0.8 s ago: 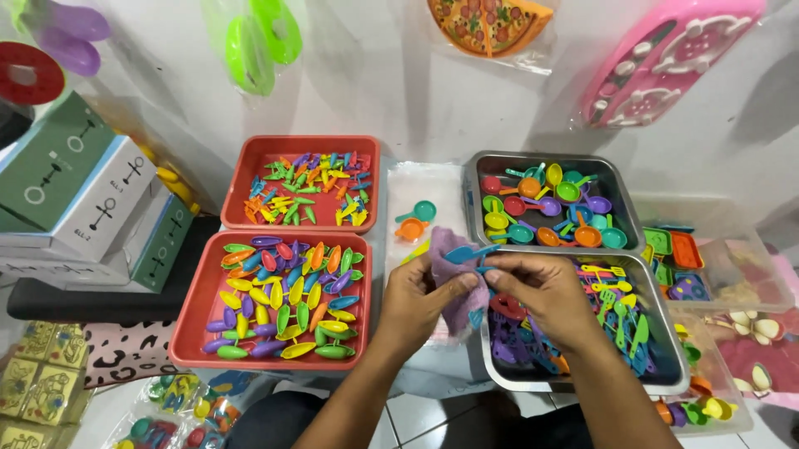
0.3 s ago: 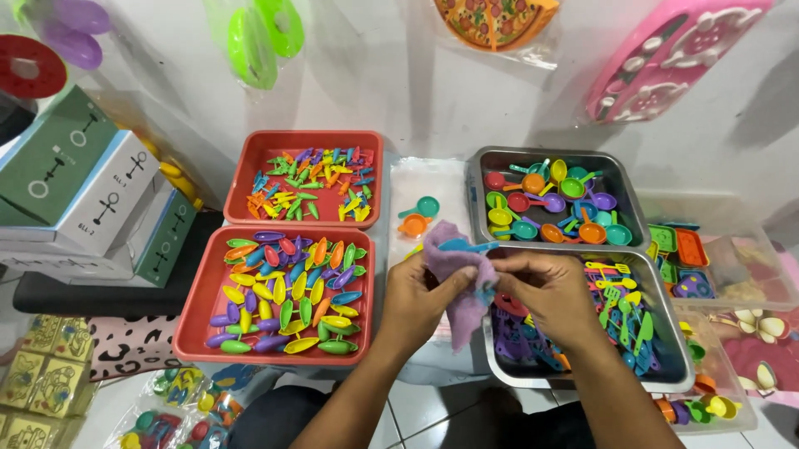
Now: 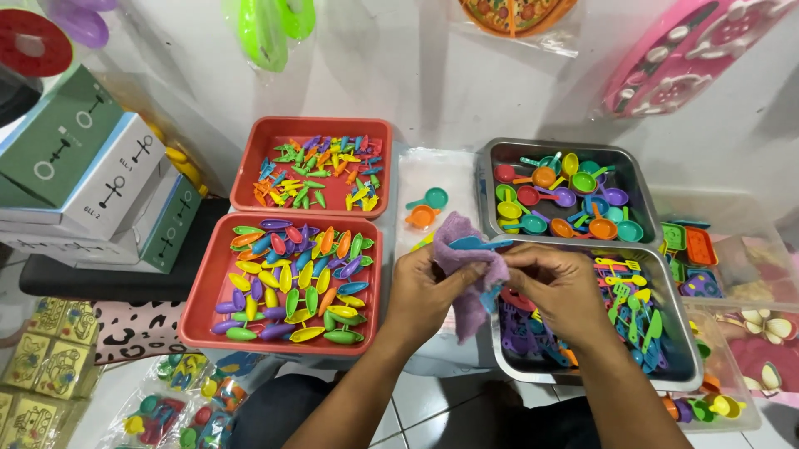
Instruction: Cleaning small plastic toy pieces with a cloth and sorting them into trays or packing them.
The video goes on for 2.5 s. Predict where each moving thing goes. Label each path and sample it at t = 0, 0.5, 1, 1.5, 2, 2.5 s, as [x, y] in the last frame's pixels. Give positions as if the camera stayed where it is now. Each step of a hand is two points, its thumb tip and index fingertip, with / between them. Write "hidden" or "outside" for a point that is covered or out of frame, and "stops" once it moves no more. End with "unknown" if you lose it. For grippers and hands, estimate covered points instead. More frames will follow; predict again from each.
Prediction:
purple cleaning cloth: [467, 269] [436, 240] [460, 259] [462, 241] [489, 248] [488, 280]
blue toy utensil set: [484, 247] [506, 234] [524, 210] [482, 217] [517, 212] [510, 244]
left hand: [484, 269]/[481, 257] [432, 231]/[443, 233] [411, 232]/[461, 230] [464, 244]/[474, 235] [472, 242]/[488, 246] [492, 284]/[471, 293]
right hand: [495, 274]/[495, 266] [526, 243]/[527, 239] [538, 234]/[546, 234] [480, 253]/[495, 235] [494, 258]/[523, 222] [512, 267]/[513, 227]

